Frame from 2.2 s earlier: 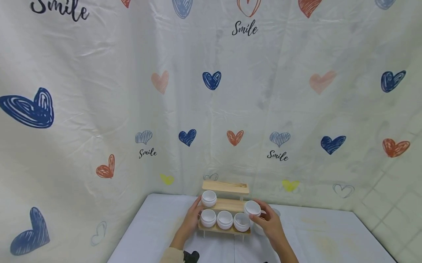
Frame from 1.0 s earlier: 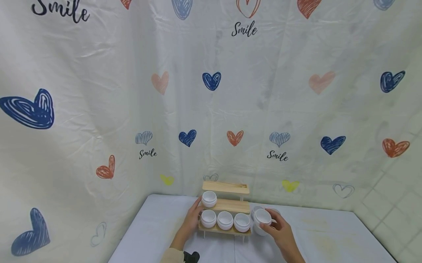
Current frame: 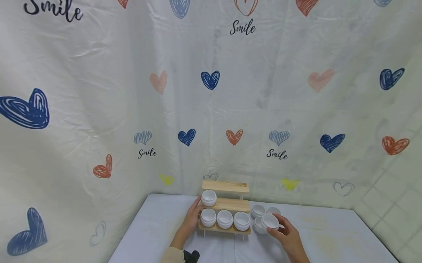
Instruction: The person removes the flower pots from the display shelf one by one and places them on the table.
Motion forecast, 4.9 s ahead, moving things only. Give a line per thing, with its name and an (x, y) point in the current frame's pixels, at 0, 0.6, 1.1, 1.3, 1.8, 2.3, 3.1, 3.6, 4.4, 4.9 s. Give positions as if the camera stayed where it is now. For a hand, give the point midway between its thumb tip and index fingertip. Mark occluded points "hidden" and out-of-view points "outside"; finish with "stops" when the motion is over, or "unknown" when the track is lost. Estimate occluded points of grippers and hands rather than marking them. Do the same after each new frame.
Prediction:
small white ceramic flower pot: (270, 223) (275, 227) (276, 228) stops
right hand: (276, 222) (280, 225) (282, 227) stops

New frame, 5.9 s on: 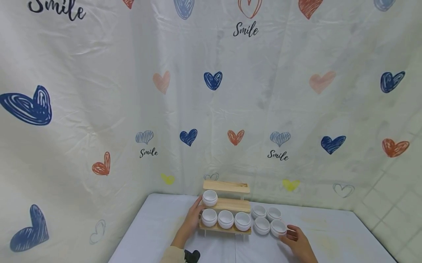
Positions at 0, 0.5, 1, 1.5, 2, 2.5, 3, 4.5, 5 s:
right hand: (289, 232) (286, 218) (264, 202) (247, 196) (237, 194) (230, 194) (226, 195) (217, 199) (217, 199)

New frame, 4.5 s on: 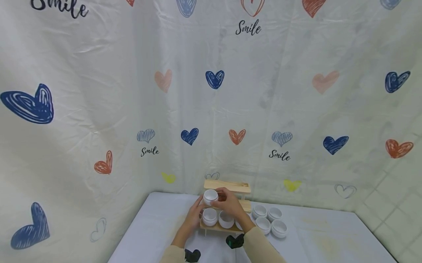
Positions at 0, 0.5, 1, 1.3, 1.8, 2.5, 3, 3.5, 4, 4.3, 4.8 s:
small white ceramic flower pot: (210, 197) (210, 196) (211, 197) (211, 197) (213, 197) (214, 197) (217, 196) (219, 197) (222, 199) (223, 200) (226, 202)
right hand: (218, 198) (218, 198) (218, 198) (218, 198) (220, 198) (221, 197) (223, 196) (225, 198) (228, 200) (229, 200) (233, 203)

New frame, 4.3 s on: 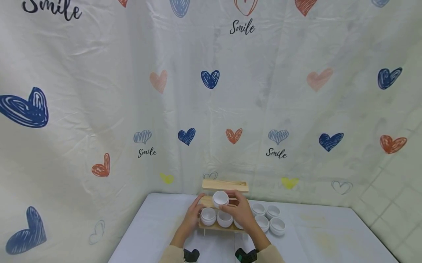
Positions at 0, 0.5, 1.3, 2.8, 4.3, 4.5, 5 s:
small white ceramic flower pot: (221, 199) (224, 201) (229, 205) (243, 211) (259, 218) (261, 220) (263, 225)
right hand: (227, 199) (231, 202) (236, 206) (251, 212) (267, 219) (269, 220) (271, 226)

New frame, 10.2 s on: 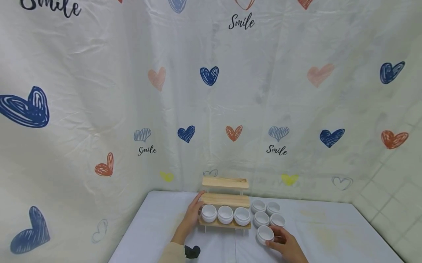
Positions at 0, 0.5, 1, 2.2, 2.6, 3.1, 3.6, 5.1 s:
right hand: (273, 236) (273, 235) (273, 235) (273, 219) (265, 213) (256, 212) (252, 213) (249, 216)

